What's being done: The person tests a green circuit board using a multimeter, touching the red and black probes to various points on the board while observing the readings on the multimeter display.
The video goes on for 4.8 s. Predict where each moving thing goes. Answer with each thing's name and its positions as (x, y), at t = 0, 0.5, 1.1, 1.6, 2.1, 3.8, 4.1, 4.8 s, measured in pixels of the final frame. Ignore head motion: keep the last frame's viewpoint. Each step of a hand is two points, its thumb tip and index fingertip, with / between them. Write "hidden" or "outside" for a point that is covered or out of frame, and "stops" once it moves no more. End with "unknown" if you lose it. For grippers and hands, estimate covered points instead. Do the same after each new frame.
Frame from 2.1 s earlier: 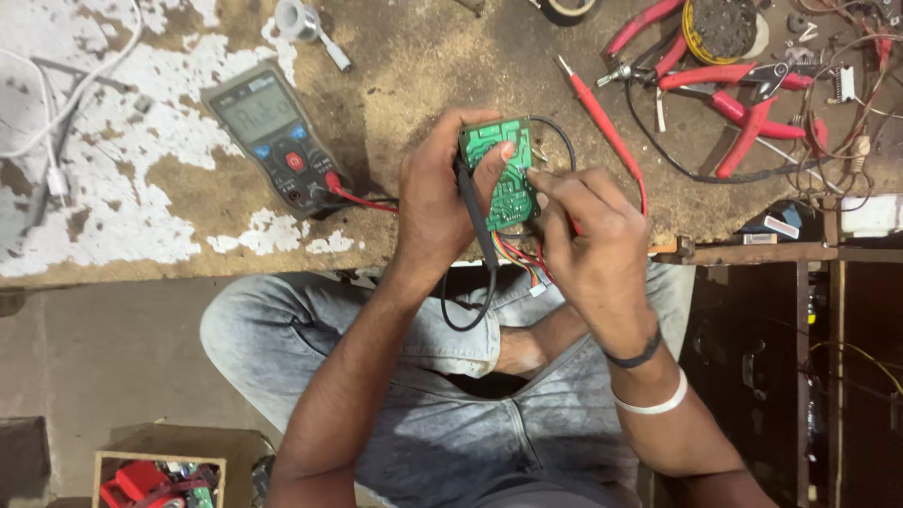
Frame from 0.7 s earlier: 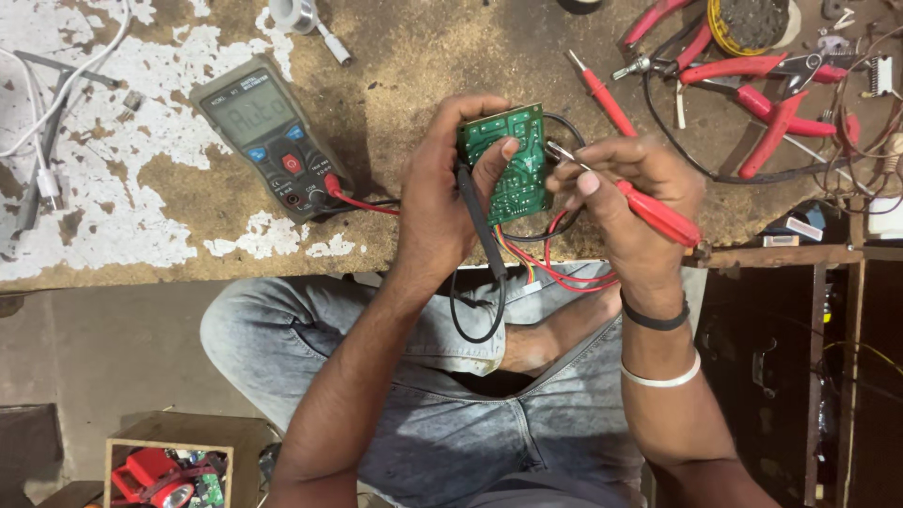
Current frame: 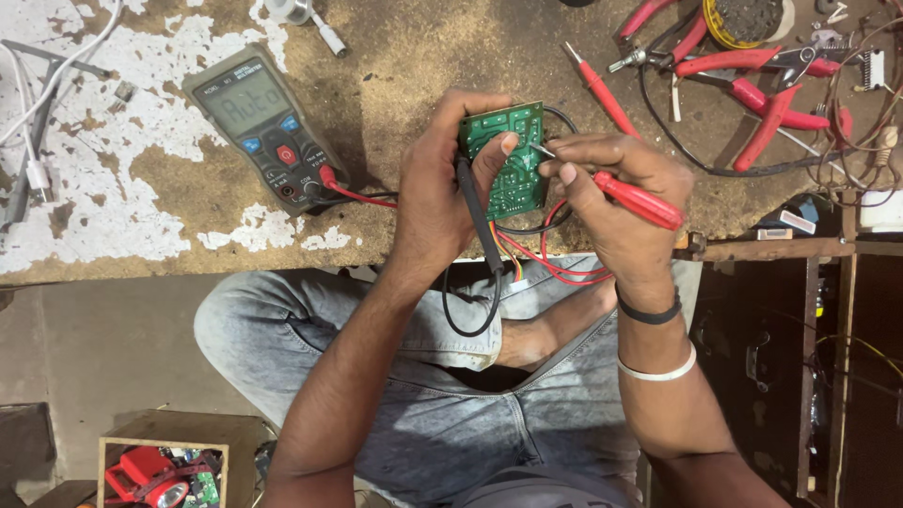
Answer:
green circuit board: (506, 159) (506, 160) (505, 159) (503, 156) (513, 149) (464, 171) (489, 161) (549, 135)
red-handled screwdriver: (615, 189) (611, 180) (605, 185) (601, 177) (614, 185) (574, 222) (532, 235) (636, 195)
black multimeter probe: (477, 212) (481, 211) (482, 210) (480, 209) (481, 192) hidden hidden (492, 180)
left hand: (516, 136)/(501, 105) (518, 134)/(501, 101) (514, 132)/(496, 104) (514, 129)/(494, 100) (520, 118)/(507, 86) (490, 138)/(487, 102) (504, 131)/(498, 95) (555, 111)/(553, 78)
right hand: (562, 159)/(562, 149) (564, 156)/(561, 144) (557, 159)/(556, 146) (557, 152)/(551, 134) (566, 153)/(562, 131) (544, 229)/(548, 193) (510, 236)/(509, 215) (599, 160)/(600, 139)

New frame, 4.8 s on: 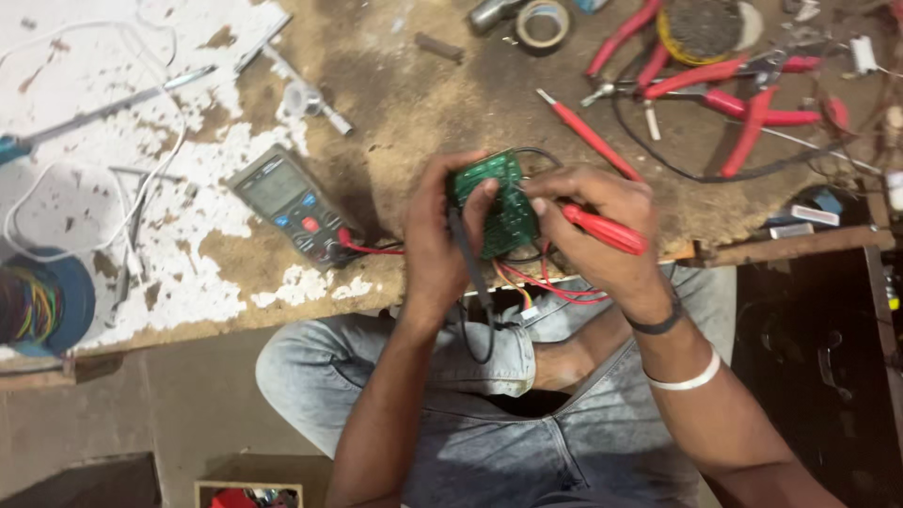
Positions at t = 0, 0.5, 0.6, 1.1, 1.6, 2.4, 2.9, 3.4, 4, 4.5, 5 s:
green circuit board: (494, 203) (467, 232) (463, 235) (455, 247) (450, 247) (457, 247) (461, 252) (438, 252) (436, 258) (430, 250) (462, 260)
red-handled screwdriver: (584, 220) (553, 233) (550, 235) (542, 237) (539, 242) (539, 243) (544, 239) hidden hidden hidden (549, 245)
black multimeter probe: (466, 254) (453, 284) (452, 286) (446, 297) (444, 298) (448, 298) (450, 301) (441, 295) (438, 303) (434, 297) (452, 309)
left hand: (490, 185)/(478, 163) (462, 211)/(445, 192) (460, 216)/(444, 197) (452, 224)/(433, 208) (449, 225)/(432, 208) (453, 228)/(435, 212) (454, 231)/(437, 216) (434, 235)/(418, 214) (427, 239)/(412, 216) (424, 235)/(408, 215) (457, 237)/(438, 221)
right hand: (541, 206)/(533, 190) (509, 220)/(503, 208) (505, 225)/(500, 214) (501, 224)/(493, 213) (497, 231)/(490, 222) (495, 234)/(487, 222) (498, 234)/(490, 219) (573, 256)/(566, 239) (581, 259)/(578, 245) (578, 266)/(575, 252) (500, 231)/(503, 217)

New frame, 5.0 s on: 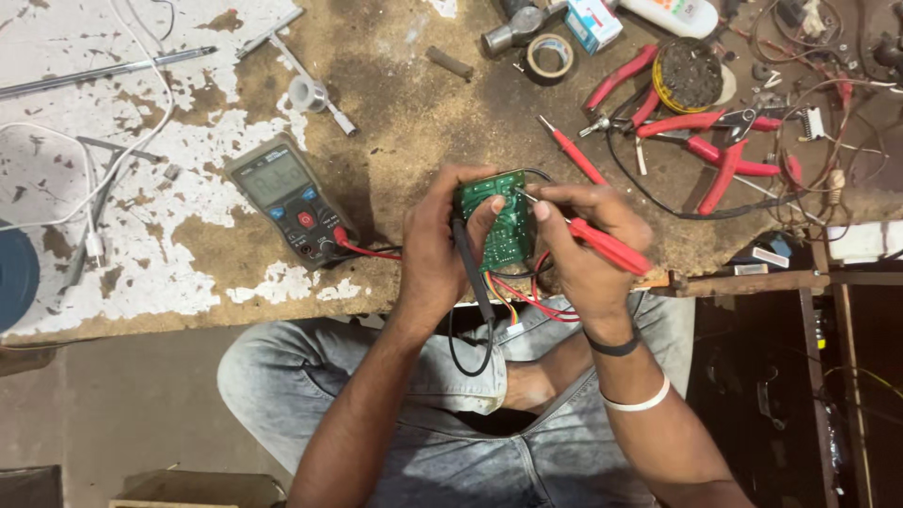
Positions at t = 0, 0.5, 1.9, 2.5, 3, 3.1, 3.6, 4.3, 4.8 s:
green circuit board: (498, 222) (495, 217) (492, 223) (491, 219) (488, 218) (490, 218) (490, 222) (491, 219) (466, 204)
red-handled screwdriver: (590, 236) (587, 235) (578, 242) (577, 243) (566, 259) (573, 252) (597, 243) (584, 256) (621, 245)
black multimeter probe: (471, 268) (472, 265) (470, 270) (471, 266) (470, 266) (471, 264) (469, 268) (470, 266) (441, 294)
left hand: (502, 196)/(486, 173) (501, 193)/(487, 167) (499, 198)/(482, 175) (497, 197)/(481, 174) (495, 195)/(482, 170) (494, 197)/(479, 172) (496, 199)/(482, 174) (496, 199)/(482, 174) (465, 202)/(446, 171)
right hand: (545, 204)/(552, 192) (540, 201)/(547, 191) (533, 203)/(539, 193) (531, 213)/(536, 203) (525, 222)/(531, 212) (526, 220)/(530, 211) (541, 221)/(544, 210) (535, 230)/(539, 222) (573, 217)/(584, 208)

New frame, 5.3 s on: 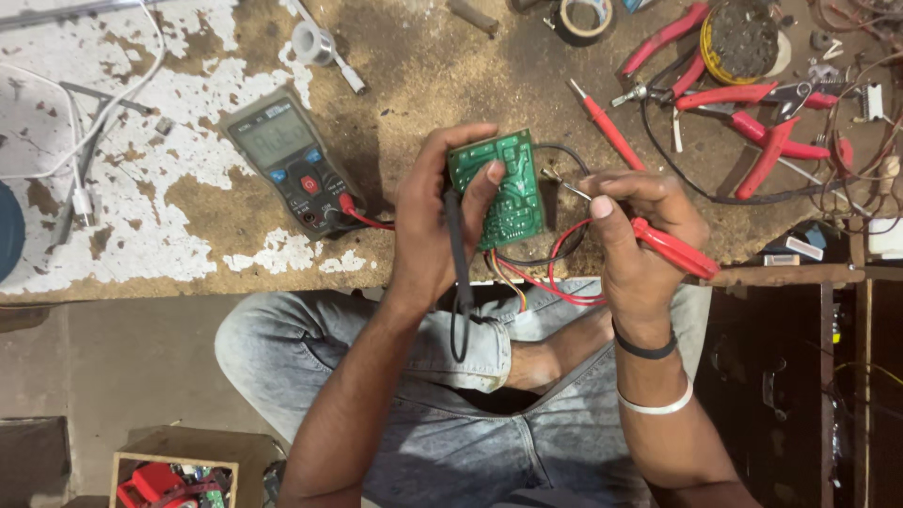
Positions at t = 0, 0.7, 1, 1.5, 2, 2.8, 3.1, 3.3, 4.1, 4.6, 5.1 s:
red-handled screwdriver: (646, 233) (617, 238) (600, 239) (605, 237) (599, 235) (595, 238) (598, 241) (596, 237) (589, 234) stops
right hand: (597, 199)/(610, 190) (579, 200)/(572, 198) (567, 213)/(551, 203) (574, 205)/(552, 200) (568, 204)/(551, 197) (561, 206)/(551, 200) (563, 210)/(551, 209) (562, 209)/(553, 199) (557, 210)/(548, 203) (554, 210)/(547, 205) (561, 211)/(555, 199)

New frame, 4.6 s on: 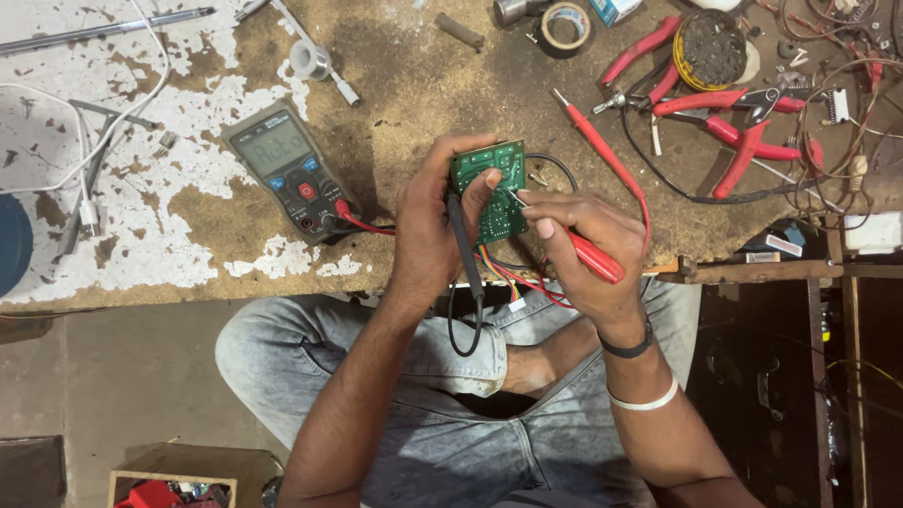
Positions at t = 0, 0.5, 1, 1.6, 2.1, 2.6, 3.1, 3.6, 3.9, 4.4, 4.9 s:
green circuit board: (491, 192) (493, 188) (493, 188) (496, 189) (494, 187) (496, 189) (491, 191) (493, 191) (494, 188) (520, 157) (521, 197)
red-handled screwdriver: (570, 238) (574, 234) (583, 228) (573, 240) (582, 229) (581, 228) (572, 236) (569, 243) (591, 238) (616, 244) (598, 223)
black multimeter probe: (464, 244) (463, 242) (463, 239) (465, 240) (463, 238) (463, 240) (462, 244) (465, 245) (446, 241) (446, 251) (450, 253)
left hand: (500, 172)/(488, 139) (501, 168)/(492, 139) (501, 171)/(494, 139) (504, 170)/(494, 138) (502, 169)/(495, 137) (500, 170)/(492, 139) (500, 171)/(491, 139) (500, 171)/(491, 142) (490, 167)/(477, 123) (478, 183)/(487, 131) (482, 177)/(501, 166)
right hand: (542, 213)/(535, 208) (548, 213)/(542, 202) (548, 213)/(539, 203) (545, 219)/(538, 209) (548, 211)/(543, 202) (547, 214)/(539, 206) (540, 216)/(535, 208) (542, 218)/(536, 214) (563, 207)/(551, 206) (691, 240)/(584, 196) (569, 215)/(581, 197)

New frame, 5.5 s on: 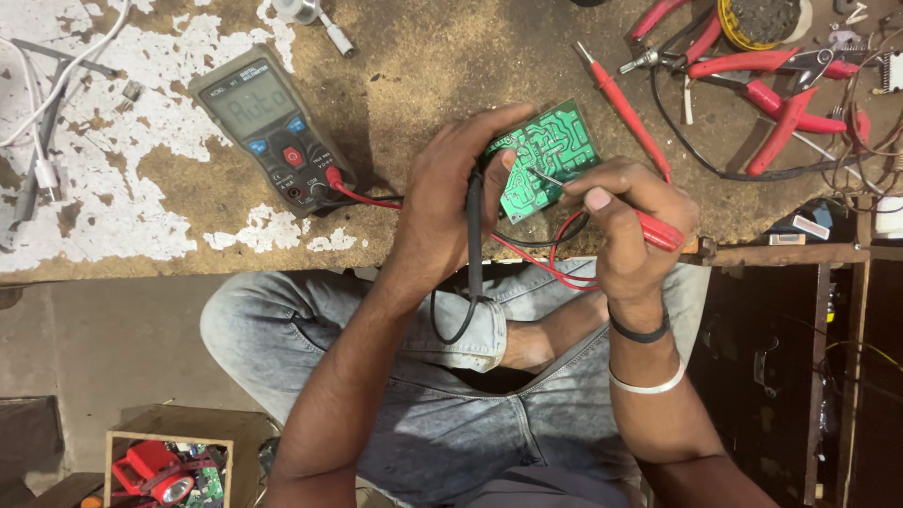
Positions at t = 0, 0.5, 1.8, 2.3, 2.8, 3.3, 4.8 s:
green circuit board: (542, 159) (538, 159) (526, 122) (532, 127) stops
red-handled screwdriver: (619, 212) (621, 207) (595, 218) (595, 213) (590, 219) (582, 230) (589, 222)
left hand: (517, 148)/(522, 104) (509, 155)/(527, 115) (505, 146)/(489, 79) (503, 147)/(495, 89) stops
right hand: (599, 198)/(579, 189) (607, 190)/(582, 178) (563, 197)/(553, 183) (567, 185)/(553, 178) (557, 192)/(546, 181) (547, 203)/(540, 195) (556, 193)/(542, 191)

